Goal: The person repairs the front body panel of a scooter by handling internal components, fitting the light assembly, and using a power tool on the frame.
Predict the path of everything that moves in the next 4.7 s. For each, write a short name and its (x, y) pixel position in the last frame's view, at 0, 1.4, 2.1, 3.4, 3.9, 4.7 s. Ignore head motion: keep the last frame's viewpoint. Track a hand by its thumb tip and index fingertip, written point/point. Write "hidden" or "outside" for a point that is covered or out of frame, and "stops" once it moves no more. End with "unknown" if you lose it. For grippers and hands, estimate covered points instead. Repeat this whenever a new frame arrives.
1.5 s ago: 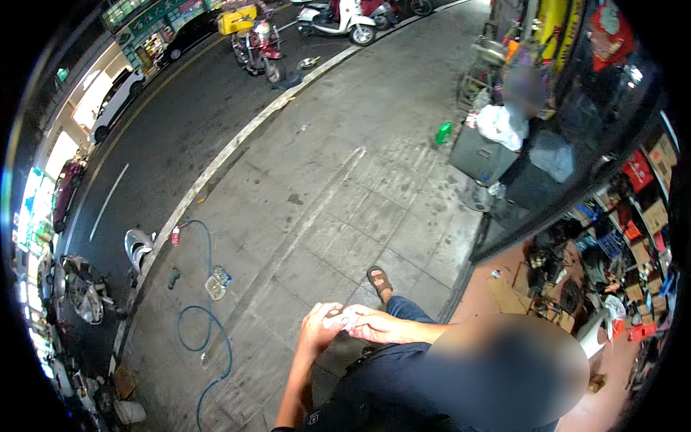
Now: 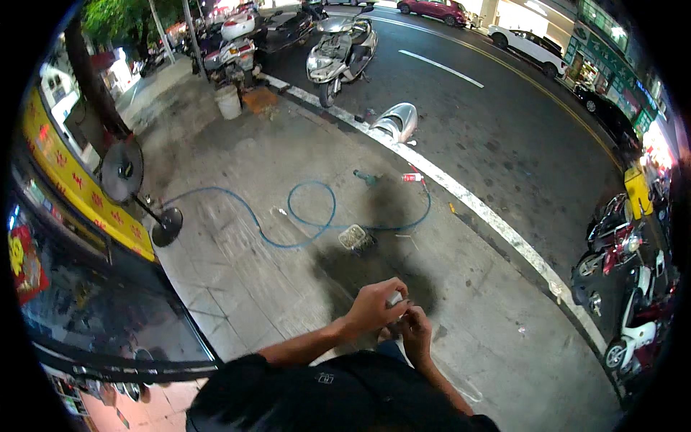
small headlight bulb: (406, 311) hidden (271, 105) (302, 63) (320, 70) (327, 63)
small white bulb box: (395, 299) hidden hidden (253, 118) stops
left hand: (410, 305)/(406, 294) (271, 110)/(269, 106) (241, 115)/(246, 118) (282, 89)/(282, 92) (290, 78)/(290, 82) (326, 70)/(326, 73)
right hand: (402, 320)/(402, 312) (279, 119)/(267, 126) (271, 102)/(269, 108) (303, 61)/(304, 65) (321, 68)/(320, 72) (327, 61)/(326, 65)

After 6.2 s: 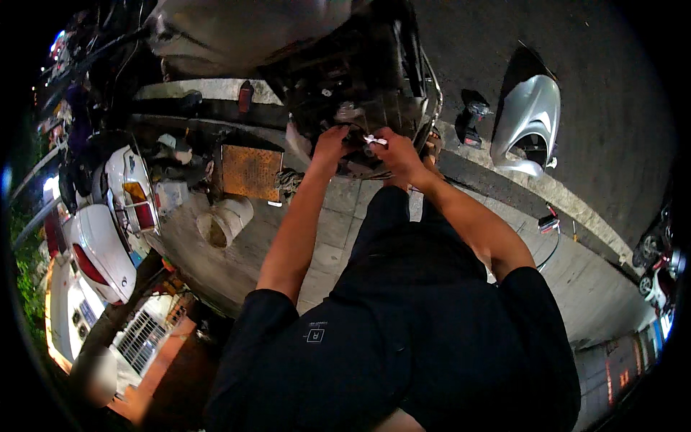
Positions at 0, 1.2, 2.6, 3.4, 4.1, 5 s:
small headlight bulb: (375, 140) (360, 129) (358, 126) (362, 127) (357, 128) (366, 126)
wired bulb socket with rubber boot: (354, 136) (358, 126) (357, 122) (358, 121) (355, 122) (367, 121)
left hand: (345, 126)/(353, 124) (365, 138)/(359, 122) (366, 135)/(356, 117) (367, 134)/(356, 115) (364, 136)/(354, 115) (373, 133)/(366, 112)
right hand: (371, 147)/(376, 137) (360, 137)/(370, 122) (364, 137)/(366, 121) (370, 137)/(369, 123) (363, 143)/(364, 125) (380, 135)/(372, 123)

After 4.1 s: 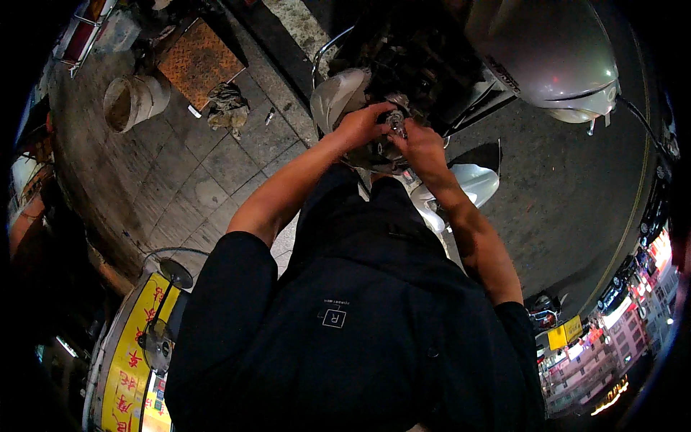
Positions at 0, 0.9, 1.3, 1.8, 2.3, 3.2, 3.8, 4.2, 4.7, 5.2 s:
small headlight bulb: (396, 122) (401, 126) (399, 124) (402, 124) (402, 122) (400, 125) (401, 125) (401, 118) (385, 129) (377, 127)
left hand: (389, 130)/(393, 107) (393, 133)/(399, 112) (394, 132)/(399, 111) (395, 133)/(399, 112) (398, 130)/(398, 108) (390, 130)/(396, 108) (387, 129)/(397, 109) (388, 127)/(394, 108) (378, 129)/(382, 110) (370, 123)/(373, 115)
right hand: (390, 137)/(404, 126) (406, 142)/(410, 129) (406, 140)/(406, 123) (404, 133)/(417, 132) (403, 128)/(416, 138) (392, 132)/(409, 133) (396, 134)/(411, 132) (398, 128)/(409, 126) (402, 142)/(406, 133) (391, 130)/(380, 101)

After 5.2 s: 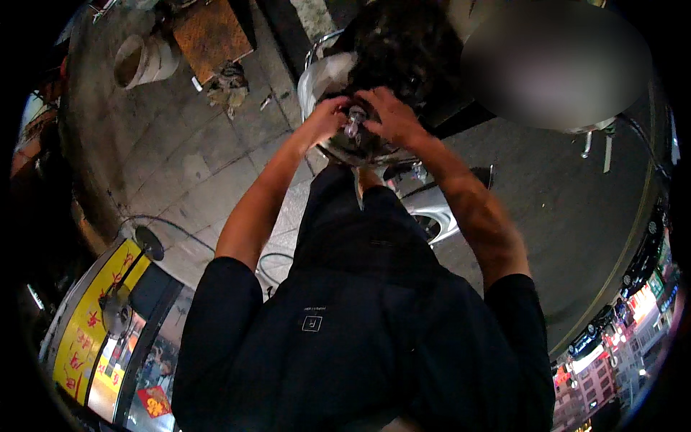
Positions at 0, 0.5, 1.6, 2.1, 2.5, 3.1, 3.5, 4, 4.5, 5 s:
small headlight bulb: (354, 123) hidden (349, 134) (363, 125) (344, 135) (329, 131) (319, 128) (310, 119) (307, 109) (323, 107)
scooter headlight housing: (337, 99) (337, 99) (337, 99) (337, 99) (337, 99) (337, 99) (337, 99) (337, 99) (324, 129) (323, 124)
wired bulb socket with rubber boot: (355, 109) hidden (340, 125) (355, 118) (336, 124) (332, 110) (330, 116) (333, 109) (330, 99) (341, 91)
left hand: (347, 118)/(353, 110) (349, 111)/(346, 120) (332, 113)/(337, 110) (357, 118)/(353, 118) (347, 122)/(335, 112) (324, 122)/(319, 107) (324, 116)/(317, 106) (302, 132)/(277, 120) (322, 127)/(279, 114) (322, 123)/(287, 114)
right hand: (367, 125)/(360, 95) (513, 2)/outside outside unknown

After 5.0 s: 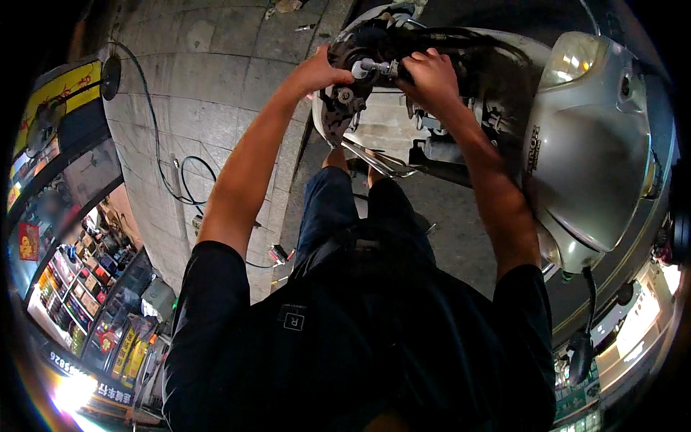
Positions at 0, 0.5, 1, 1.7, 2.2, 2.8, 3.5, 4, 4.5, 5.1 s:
scooter headlight housing: (352, 80) (362, 77) (360, 72) (364, 70) (367, 67) (363, 67) (356, 71) (359, 69) (350, 74) (351, 75)
wired bulb socket with rubber boot: (395, 69) (373, 64) (370, 59) (372, 56) (372, 47) (373, 50) (369, 55) (372, 51) (374, 57) (377, 64)
left hand: (352, 78)/(330, 48) (363, 75)/(334, 54) (364, 69)/(348, 53) (366, 68)/(350, 51) (371, 66)/(348, 49) (371, 66)/(345, 49) (360, 67)/(348, 47) (365, 64)/(338, 31) (361, 65)/(338, 34) (356, 59)/(335, 29)
right hand: (403, 83)/(406, 67) (382, 66)/(380, 65) (378, 62)/(377, 60) (379, 63)/(377, 59) (385, 57)/(381, 52) (390, 56)/(383, 50) (381, 62)/(379, 58) (385, 60)/(375, 53) (370, 74)/(364, 59) (365, 76)/(393, 69)

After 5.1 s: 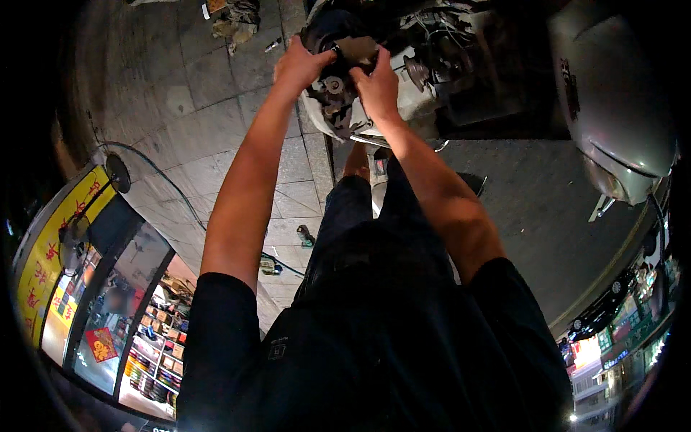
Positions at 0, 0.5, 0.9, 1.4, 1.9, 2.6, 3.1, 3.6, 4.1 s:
scooter headlight housing: (336, 73) (345, 80) (363, 79) (369, 78) (373, 74) (370, 78) (367, 80) (371, 86) (371, 80)
wired bulb socket with rubber boot: (354, 51) (358, 45) (377, 49) (383, 48) (376, 60) (369, 58) (372, 64) (371, 65) hidden
left hand: (332, 56)/(294, 37) (336, 58)/(323, 57) (357, 60)/(324, 57) (363, 60)/(322, 55) (367, 63)/(329, 60) (366, 66)/(323, 59) (371, 76)/(336, 55) (371, 75)/(328, 59) (369, 74)/(331, 60)
right hand: (350, 69)/(373, 48) (373, 56)/(373, 30) (393, 61)/(382, 32) (400, 55)/(391, 29) (388, 61)/(359, 51) (386, 59)/(370, 55) (391, 62)/(377, 57) (390, 62)/(379, 58) (386, 66)/(379, 62)

